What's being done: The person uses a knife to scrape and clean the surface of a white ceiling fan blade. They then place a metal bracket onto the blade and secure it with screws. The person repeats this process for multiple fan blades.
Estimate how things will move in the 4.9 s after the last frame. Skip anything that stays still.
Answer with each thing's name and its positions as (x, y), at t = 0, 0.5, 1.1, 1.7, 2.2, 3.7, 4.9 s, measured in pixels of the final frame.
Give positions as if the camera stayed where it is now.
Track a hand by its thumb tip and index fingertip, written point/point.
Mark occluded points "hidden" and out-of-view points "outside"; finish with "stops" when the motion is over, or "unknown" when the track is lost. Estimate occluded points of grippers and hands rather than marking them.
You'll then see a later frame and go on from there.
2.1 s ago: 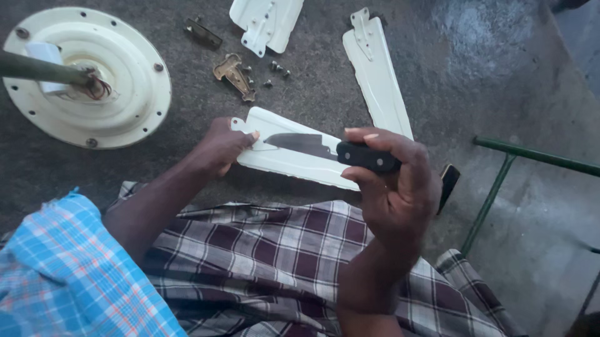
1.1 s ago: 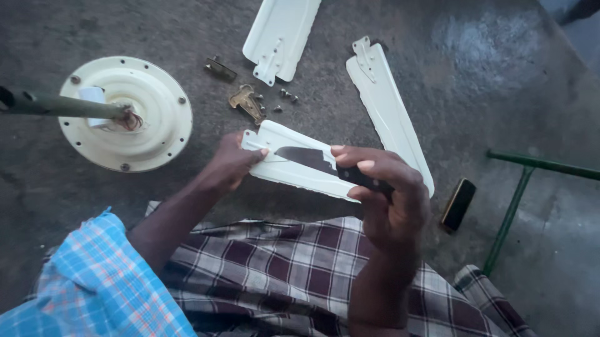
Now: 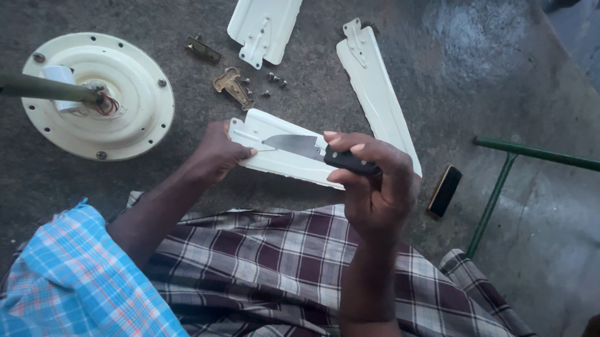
black-handled kitchen knife: (315, 149) (315, 150) (316, 148) (324, 148) (335, 154) (340, 80) (334, 73)
white fan blade: (300, 153) (300, 154) (301, 154) (303, 153) (306, 156) (303, 172) (297, 168)
left hand: (255, 152)/(255, 134) (256, 152)/(256, 134) (255, 153)/(255, 135) (254, 152)/(254, 134) (251, 155)/(253, 137) (233, 167)/(221, 156) (214, 144)/(220, 139)
right hand: (330, 173)/(358, 149) (331, 165)/(369, 155) (338, 158)/(367, 147) (344, 155)/(376, 147) (370, 161)/(405, 153) (328, 130)/(339, 112) (324, 123)/(339, 113)

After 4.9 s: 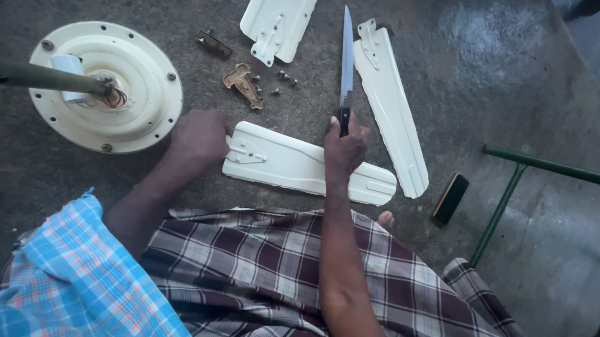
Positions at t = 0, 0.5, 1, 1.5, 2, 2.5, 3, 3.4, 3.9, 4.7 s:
white fan blade: (305, 167) (307, 165) (310, 165) (313, 165) (312, 167) (307, 163) (317, 154) (375, 132) (329, 46) outside
left hand: (222, 139)/(228, 134) (223, 143)/(227, 136) (223, 142)/(223, 134) (235, 141)/(226, 135) (238, 141)/(229, 133) (237, 137)/(230, 133) (243, 119)/(243, 123) (254, 112)/(262, 123) (258, 105)/(263, 96) (240, 94)/(236, 87)
right hand: (333, 122)/(349, 113) (334, 120)/(352, 111) (334, 120)/(353, 110) (333, 119)/(352, 111) (313, 98)/(328, 80) (265, 70)/(270, 30) (270, 187)/(269, 171) (256, 201)/(266, 194) (294, 113)/(299, 94) (310, 43)/(309, 37)

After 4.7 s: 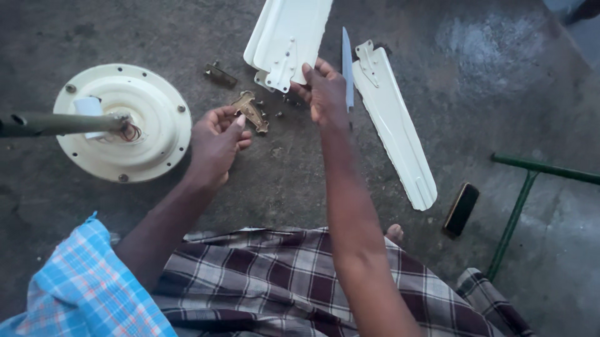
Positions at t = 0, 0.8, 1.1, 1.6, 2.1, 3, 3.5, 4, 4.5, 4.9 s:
white fan blade: (296, 26) (277, 48) stops
white fan blade: (394, 126) (394, 126) (397, 122) (398, 119) (418, 121) (307, 166) (306, 168) (303, 168) (300, 170) (295, 170)
left hand: (241, 119)/(237, 112) (245, 123)/(240, 113) (248, 126)/(245, 119) (251, 129)/(247, 121) (246, 121)/(242, 114) (239, 164)/(236, 169) (236, 172)/(234, 167) (226, 180)/(232, 174) (222, 181)/(233, 180) (223, 177)/(232, 173)
right hand: (306, 66)/(305, 59) (363, 111)/(388, 90) (379, 152)/(414, 122) (385, 148)/(421, 120) (427, 135)/(438, 130) (329, 160)/(330, 152) (340, 140)/(344, 137) (310, 147)/(315, 141) (287, 171)/(291, 163) (287, 163)/(290, 157)

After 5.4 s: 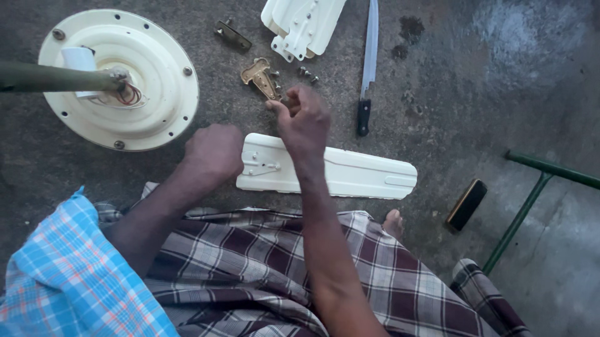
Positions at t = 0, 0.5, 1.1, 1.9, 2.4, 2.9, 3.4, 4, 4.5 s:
white fan blade: (324, 170) (323, 168) (329, 162) (339, 176) (337, 176) (337, 176) (337, 179) (335, 173) (329, 157)
brass T-shaped bracket: (261, 80) (256, 91) (308, 91) (306, 136) (302, 133) (294, 142) (293, 148) (295, 147) hidden
left hand: (230, 160)/(231, 154) (232, 159)/(232, 151) (256, 160)/(246, 136) (268, 133)/(268, 135) (268, 128)/(264, 132) (269, 129)/(263, 132) (270, 132)/(291, 129) (269, 134)/(279, 134) (264, 138)/(262, 125)
right hand: (268, 104)/(289, 99) (272, 105)/(282, 104) (307, 113)/(313, 102) (324, 141)/(328, 140) (311, 151)/(315, 140) (319, 152)/(311, 144) (313, 153)/(307, 148) (308, 172)/(303, 146) (297, 151)/(297, 126)

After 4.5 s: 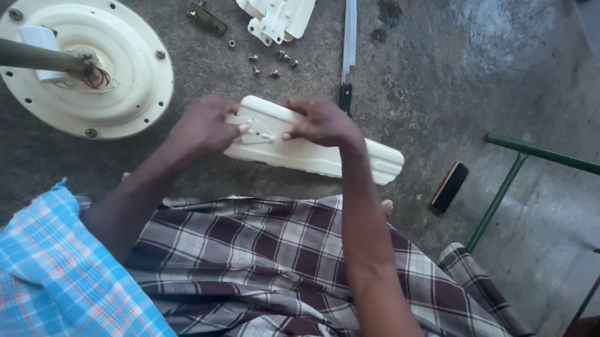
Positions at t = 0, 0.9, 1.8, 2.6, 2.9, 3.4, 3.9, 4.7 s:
white fan blade: (314, 145) (308, 140) (311, 143) (315, 155) (320, 166) (324, 167) (326, 167) (326, 172)
left hand: (248, 128)/(245, 115) (238, 130)/(232, 116) (239, 130)/(237, 119) (228, 130)/(252, 113) (242, 131)/(271, 129) (246, 127)/(270, 114) (253, 132)/(250, 133) (253, 135)/(246, 139)
right hand: (282, 139)/(281, 114) (276, 132)/(289, 107) (278, 135)/(290, 109) (297, 124)/(288, 119) (287, 144)/(277, 128) (288, 149)/(280, 119) (302, 144)/(286, 121) (299, 151)/(283, 134)

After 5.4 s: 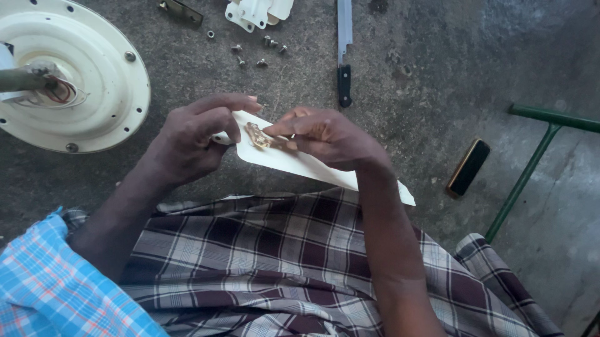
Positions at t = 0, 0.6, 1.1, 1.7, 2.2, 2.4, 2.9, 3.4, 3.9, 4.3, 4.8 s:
white fan blade: (319, 166) (321, 169) (315, 145) (305, 136) (306, 137) (306, 135) (304, 137) (302, 136) stops
left hand: (242, 132)/(232, 134) (241, 129)/(235, 134) (234, 116)/(236, 103) (232, 124)/(225, 110) (234, 125)/(228, 111) (232, 125)/(226, 111) (232, 124)/(225, 112) (232, 122)/(224, 108) (230, 122)/(224, 111) (229, 121)/(222, 108) (231, 119)/(222, 104)
right hand: (287, 145)/(267, 131) (281, 148)/(269, 147) (296, 154)/(288, 138) (259, 173)/(263, 83) (256, 176)/(257, 95) (257, 175)/(259, 94) (280, 94)/(283, 79) (267, 71)/(263, 63) (269, 62)/(261, 63) (275, 82)/(274, 80) (249, 132)/(248, 125)

